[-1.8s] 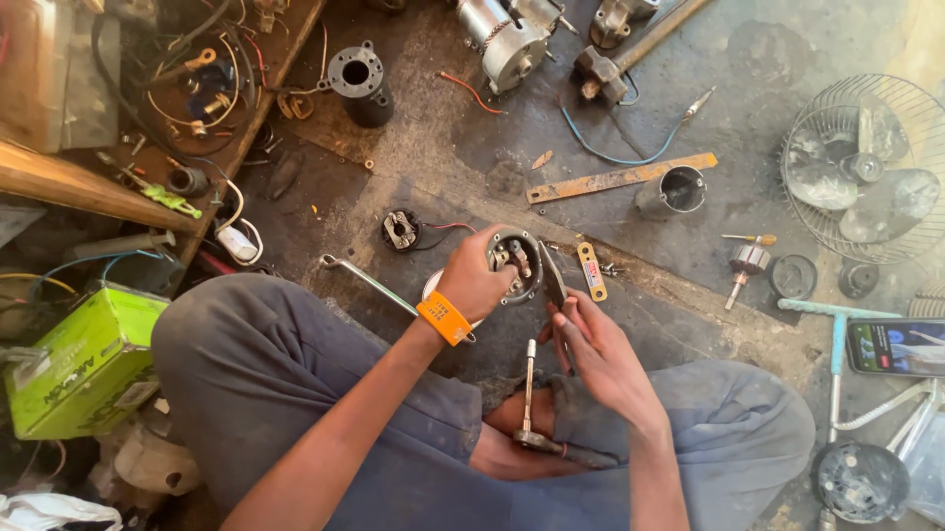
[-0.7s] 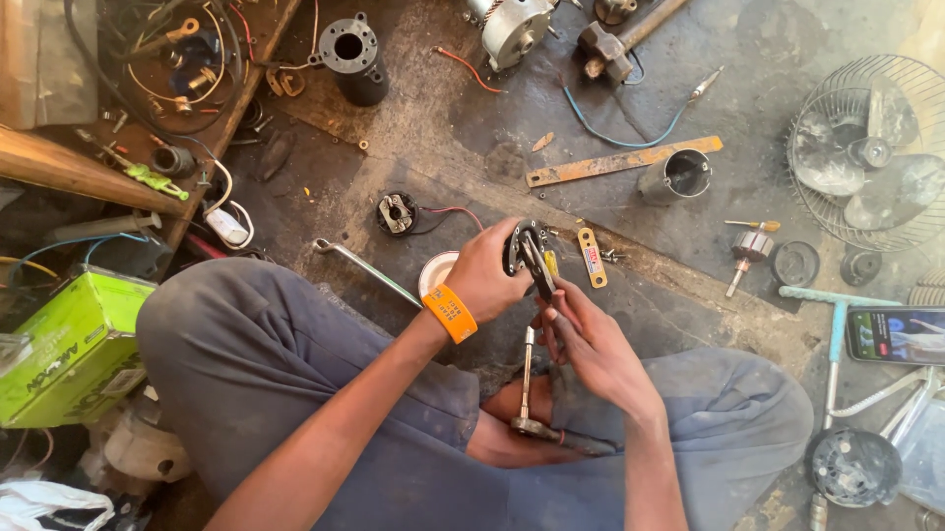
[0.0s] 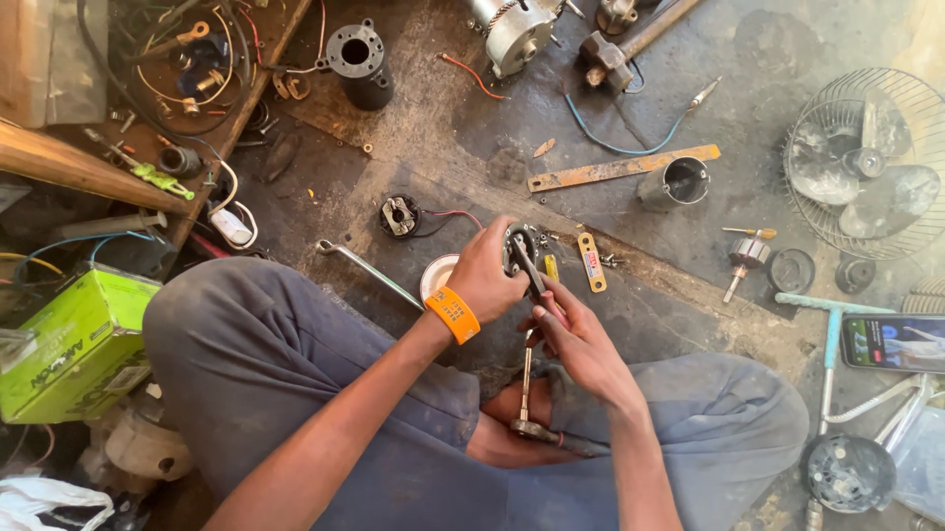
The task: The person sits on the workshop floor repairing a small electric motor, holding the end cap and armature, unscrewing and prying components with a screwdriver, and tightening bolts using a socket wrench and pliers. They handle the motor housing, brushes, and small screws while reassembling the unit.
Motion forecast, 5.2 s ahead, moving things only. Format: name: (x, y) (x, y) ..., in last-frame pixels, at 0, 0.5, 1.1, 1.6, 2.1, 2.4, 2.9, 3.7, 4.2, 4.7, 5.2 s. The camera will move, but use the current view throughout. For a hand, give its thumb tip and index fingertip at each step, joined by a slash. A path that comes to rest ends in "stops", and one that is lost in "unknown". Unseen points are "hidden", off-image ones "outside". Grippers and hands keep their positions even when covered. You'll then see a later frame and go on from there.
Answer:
round black motor end cap: (518, 252) (513, 252) (508, 249) (513, 247) (523, 254) (520, 268) (505, 286) (493, 268) (499, 264) (515, 265) (518, 268)
red-handled needle-nose pliers: (539, 286) (528, 282) (521, 280) (549, 278) (557, 285) (555, 293) (543, 305) (525, 300) (546, 292) (577, 304) (569, 305)
left hand: (522, 267)/(515, 223) (504, 259)/(507, 224) (500, 259)/(497, 224) (511, 246)/(513, 212) (519, 236)/(522, 220) (517, 243)/(522, 242) (508, 248)/(501, 259) (492, 270)/(496, 228) (509, 273)/(498, 231) (529, 280)/(533, 249) (530, 283)/(536, 248)
right hand: (539, 311)/(535, 280) (526, 302)/(533, 268) (523, 305)/(530, 267) (553, 305)/(551, 270) (558, 311)/(550, 277) (563, 324)/(557, 281) (543, 331)/(534, 291) (520, 313)/(508, 291) (548, 315)/(537, 295) (580, 329)/(568, 290) (574, 333)/(568, 284)

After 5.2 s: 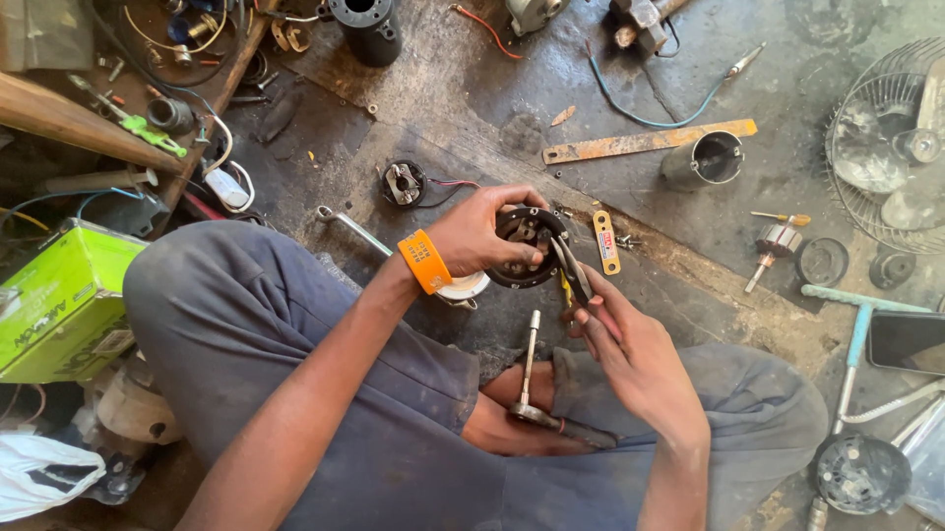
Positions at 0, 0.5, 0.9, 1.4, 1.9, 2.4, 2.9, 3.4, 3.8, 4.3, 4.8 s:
round black motor end cap: (527, 246) (513, 265) (494, 278) (492, 271) (517, 246) (575, 274) (575, 282) (573, 263) (571, 258) (536, 226) (498, 193)
red-handled needle-nose pliers: (580, 289) (569, 292) (540, 303) (532, 300) (591, 278) (638, 259) (630, 260) (620, 232) (655, 259) (645, 277) (639, 276)
left hand: (539, 262)/(548, 225) (532, 280)/(531, 249) (505, 296)/(503, 254) (496, 288)/(499, 239) (519, 259)/(532, 226) (578, 305)/(603, 245) (580, 305)/(583, 264) (573, 267)/(576, 233) (573, 261)/(576, 229) (534, 202)/(534, 201) (492, 166)/(491, 150)
right hand: (584, 319)/(580, 265) (582, 323)/(574, 274) (555, 331)/(537, 284) (541, 324)/(529, 280) (573, 308)/(571, 268) (592, 288)/(599, 266) (612, 275)/(594, 265) (602, 283)/(581, 276) (651, 269)/(635, 254) (628, 293)/(673, 262) (569, 361)/(576, 335)

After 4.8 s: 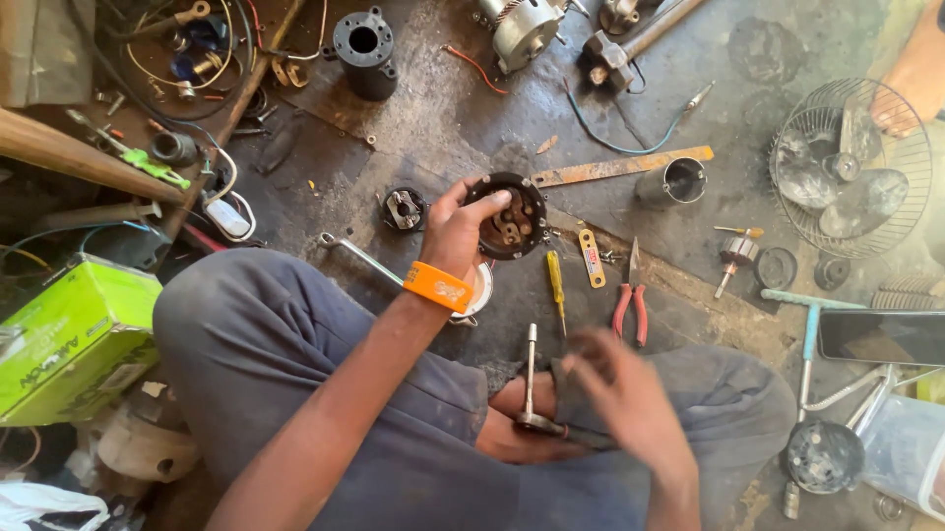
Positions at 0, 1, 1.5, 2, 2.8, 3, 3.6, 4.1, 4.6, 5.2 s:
round black motor end cap: (506, 217) (517, 259) (524, 267) (509, 275) (541, 271) (527, 279) (568, 278) (563, 299) stops
ratchet socket wrench with extension: (529, 412) (625, 300) (622, 304) (602, 327) (629, 351) (612, 355) (612, 417) (581, 438) (548, 451) (590, 435)
left hand: (501, 193)/(499, 179) (537, 214)/(533, 227) (544, 234)/(544, 238) (528, 245)/(529, 256) (575, 238)/(567, 259) (549, 249)/(545, 277) (599, 285)/(612, 287) (593, 322)/(603, 306) (599, 329)/(609, 310) (602, 308)/(617, 303)
right hand: (576, 367)/(578, 344) (639, 306)/(627, 294) (639, 305)/(621, 297) (588, 329)/(575, 308) (612, 339)/(596, 342) (594, 348)/(594, 333) (632, 375)/(575, 383) (589, 401)/(561, 400) (562, 428)/(541, 419) (597, 403)/(569, 395)

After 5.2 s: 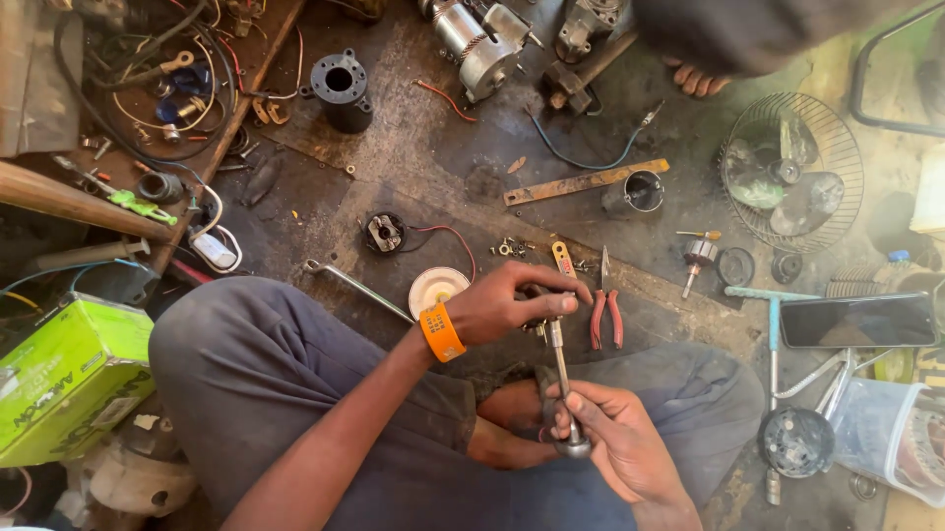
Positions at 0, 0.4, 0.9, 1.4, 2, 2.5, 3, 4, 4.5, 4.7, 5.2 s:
round black motor end cap: (540, 305) (540, 307) (550, 321) (552, 326) (560, 332) (532, 341) (523, 342) (542, 340) (565, 333) (554, 330) (555, 368)
ratchet socket wrench with extension: (574, 434) (572, 430) (572, 435) (576, 438) (611, 423) (622, 418) (581, 394) (641, 436) (634, 421) (620, 434) (621, 433)
left hand: (571, 308)/(586, 303) (572, 315)/(588, 305) (576, 333)/(577, 319) (587, 343)/(585, 324) (588, 355)/(592, 319) (557, 308)/(550, 321) (557, 306)/(537, 327) (569, 365)/(594, 317) (594, 365)/(599, 295) (584, 356)/(581, 289) (577, 407)/(561, 345)
right hand: (576, 399)/(551, 395) (577, 396)/(551, 393) (561, 411)/(552, 401) (564, 412)/(549, 401) (617, 399)/(583, 379) (585, 424)/(588, 361) (596, 427)/(594, 364) (623, 442)/(590, 385) (615, 417)/(594, 358) (582, 426)/(580, 386) (609, 438)/(600, 399)

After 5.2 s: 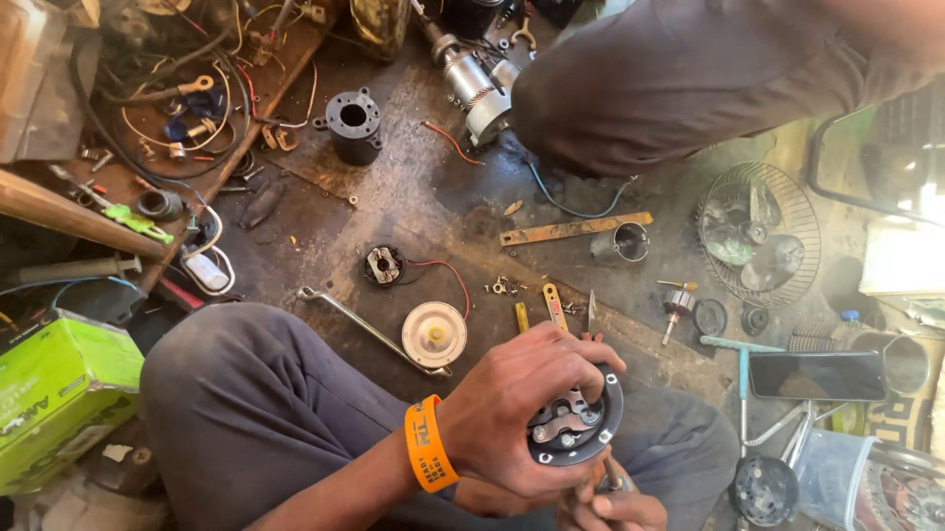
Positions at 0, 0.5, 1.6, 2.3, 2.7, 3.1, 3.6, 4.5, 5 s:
round black motor end cap: (574, 416) (565, 405) (552, 396) (571, 385) (569, 390) (567, 388) (589, 411) (579, 426) (574, 410)
ratchet socket wrench with extension: (616, 479) (608, 497) (596, 527) (642, 520) (641, 518) (647, 521) outside (655, 519) (655, 519)
left hand: (593, 455)/(584, 394) (585, 438)/(572, 387) (582, 435)/(558, 392) (599, 413)/(560, 389) (602, 415)/(558, 391) (601, 406)/(562, 390) (613, 464)/(598, 383) (616, 479)/(605, 401) (613, 441)/(587, 383)
right hand: (603, 483)/(595, 443) (572, 499)/(578, 451) (571, 505)/(557, 500) (555, 490)/(547, 479) (574, 494)/(556, 477) (555, 500)/(551, 488) outside (591, 434)/(571, 416) (587, 433)/(586, 421)

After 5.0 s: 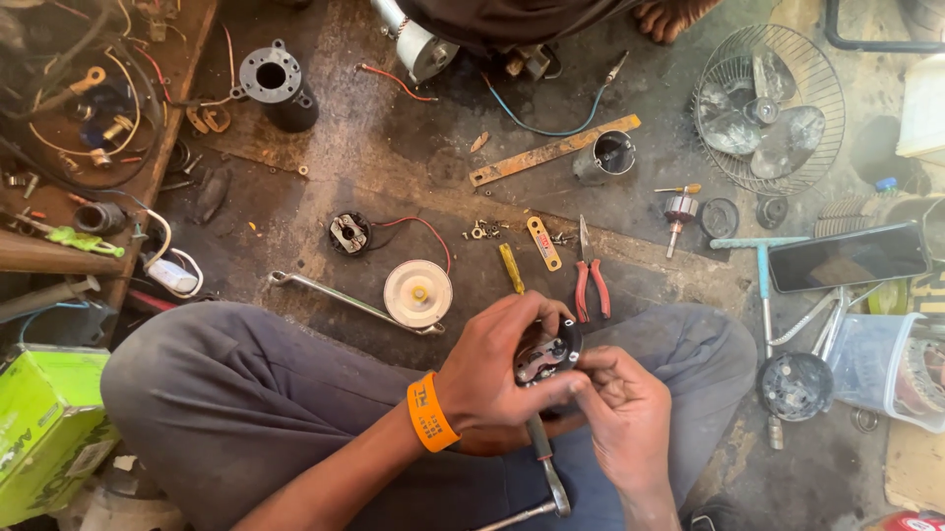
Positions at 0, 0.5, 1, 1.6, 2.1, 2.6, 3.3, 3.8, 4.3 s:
round black motor end cap: (548, 354) (545, 342) (540, 337) (504, 286) (525, 294) (527, 295) (528, 296) (513, 292) (514, 293)
left hand: (582, 384)/(551, 326) (566, 345)/(543, 323) (560, 335)/(539, 318) (498, 246)/(502, 281) (558, 322)/(526, 280) (561, 327)/(529, 280) (561, 324)/(531, 279) (530, 276)/(520, 278) (521, 270)/(518, 275)
right hand: (571, 373)/(569, 361) (570, 375)/(563, 354) (569, 363)/(559, 348) (528, 285)/(519, 289) (544, 297)/(536, 291) stops

